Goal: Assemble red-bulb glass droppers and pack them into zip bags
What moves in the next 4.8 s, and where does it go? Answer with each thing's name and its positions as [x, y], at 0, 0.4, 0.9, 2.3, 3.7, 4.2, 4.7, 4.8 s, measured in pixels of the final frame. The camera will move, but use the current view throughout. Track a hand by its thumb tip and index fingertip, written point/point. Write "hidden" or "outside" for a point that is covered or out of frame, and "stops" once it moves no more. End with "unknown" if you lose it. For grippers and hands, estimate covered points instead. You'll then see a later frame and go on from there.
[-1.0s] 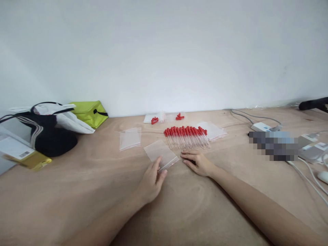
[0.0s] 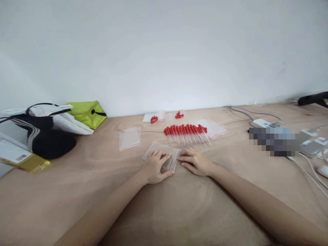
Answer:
clear zip bag: [161, 156] [160, 154] [161, 154] [173, 158] [177, 159] stops
red-bulb glass dropper: hidden hidden hidden [192, 132] [198, 147] [178, 161] [178, 164] [178, 164]
left hand: [173, 173]/[172, 155] [176, 169]/[172, 153] [177, 171]/[173, 154] [172, 166]/[170, 151] [177, 169]/[173, 154] [177, 169]/[172, 152] [164, 170]/[168, 162] [165, 170]/[168, 163]
right hand: [182, 165]/[176, 160] [178, 180]/[170, 163] [175, 161]/[171, 161] [185, 125]/[186, 125] [207, 139]/[205, 143] [186, 162]/[186, 160] [190, 161]/[187, 163] [192, 152]/[189, 154]

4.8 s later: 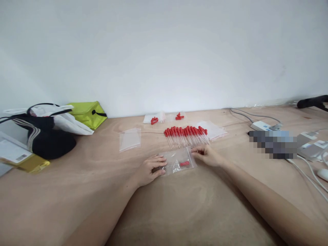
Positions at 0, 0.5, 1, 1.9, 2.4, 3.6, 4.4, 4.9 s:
red-bulb glass dropper: hidden [186, 133] [206, 133] [180, 163] [176, 163] stops
red-bulb glass dropper: hidden hidden hidden hidden hidden [204, 145] [179, 161] [177, 160]
left hand: [165, 171]/[168, 164] [165, 171]/[169, 165] [165, 171]/[170, 165] [165, 170]/[170, 162] [166, 170]/[170, 162] [165, 169]/[169, 163] [165, 169]/[169, 158] [165, 169]/[170, 162]
right hand: [192, 154]/[189, 156] [180, 127]/[181, 130] [211, 126]/[211, 128] [189, 159]/[187, 160] [191, 157]/[187, 157] [203, 143]/[211, 133] [187, 158]/[187, 159] [193, 135]/[193, 136]

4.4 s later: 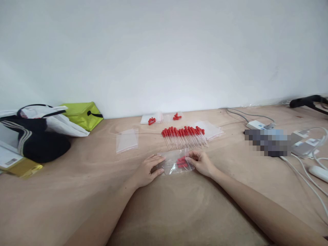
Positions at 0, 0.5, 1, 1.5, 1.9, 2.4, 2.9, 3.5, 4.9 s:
red-bulb glass dropper: hidden [193, 136] [195, 133] [199, 146] [182, 157] [175, 160] [175, 160] [175, 160] hidden
red-bulb glass dropper: hidden hidden hidden hidden hidden hidden [195, 136] [205, 145] [175, 157]
right hand: [185, 158]/[185, 160] [191, 135]/[191, 136] [193, 135]/[194, 137] [198, 145]/[201, 139] [188, 154]/[191, 153] [192, 145]/[192, 148] [193, 135]/[193, 132] [204, 143]/[212, 135] [183, 154]/[180, 156]

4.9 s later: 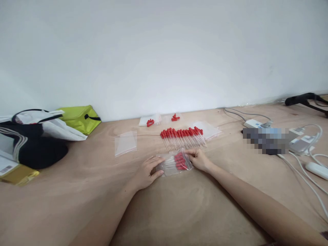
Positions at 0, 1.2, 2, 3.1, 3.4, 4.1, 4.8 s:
clear zip bag: [173, 163] [159, 157] [150, 142] stops
clear zip bag: [126, 143] [126, 143] [123, 142] [169, 169] stops
left hand: [163, 171]/[165, 160] [164, 169]/[167, 162] [120, 149]/[115, 147] [176, 176]/[176, 160] unknown
right hand: [182, 155]/[179, 157] [181, 168]/[182, 167] [181, 170]/[182, 169] [186, 165]/[183, 166] [186, 167]/[181, 169] [187, 174]/[181, 169] [184, 184]/[180, 179]

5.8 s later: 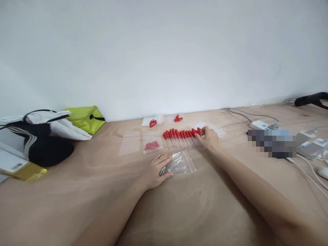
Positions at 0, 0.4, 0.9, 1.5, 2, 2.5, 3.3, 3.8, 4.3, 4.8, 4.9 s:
red-bulb glass dropper: [202, 137] [198, 135] [205, 144] [185, 161] [176, 169] stops
red-bulb glass dropper: hidden hidden hidden hidden hidden [201, 137] [200, 129] [203, 149] [184, 163] [177, 165] [177, 165]
left hand: [173, 174]/[174, 158] [173, 175]/[174, 158] [173, 175]/[174, 158] [173, 176]/[173, 158] [172, 174]/[170, 164] [170, 174]/[170, 167] [170, 173]/[171, 167] [169, 172]/[171, 167] [170, 174]/[171, 162] [170, 175]/[171, 165] [170, 175]/[171, 165]
right hand: [197, 134]/[200, 133] [197, 132]/[198, 127] [208, 140]/[209, 140] [189, 161]/[192, 158] [187, 167]/[185, 171] [196, 135]/[197, 135] [198, 122]/[199, 128] [205, 144]/[209, 140] [190, 162]/[187, 159] [190, 140]/[190, 140] [188, 137]/[188, 138]

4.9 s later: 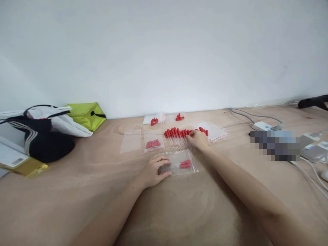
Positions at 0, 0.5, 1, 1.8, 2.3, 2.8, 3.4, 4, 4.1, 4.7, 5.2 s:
red-bulb glass dropper: [192, 138] [192, 137] [203, 147] [178, 160] stops
red-bulb glass dropper: hidden hidden hidden hidden [190, 138] [200, 143] [190, 153] [179, 161] stops
right hand: [189, 136]/[190, 137] [191, 135]/[191, 140] [200, 145]/[206, 138] [192, 155]/[191, 154] [187, 138]/[189, 129] [199, 139]/[206, 128] [195, 150]/[196, 147] [187, 157]/[186, 161] [188, 156]/[187, 160] [183, 138]/[183, 135] [186, 136]/[187, 131]

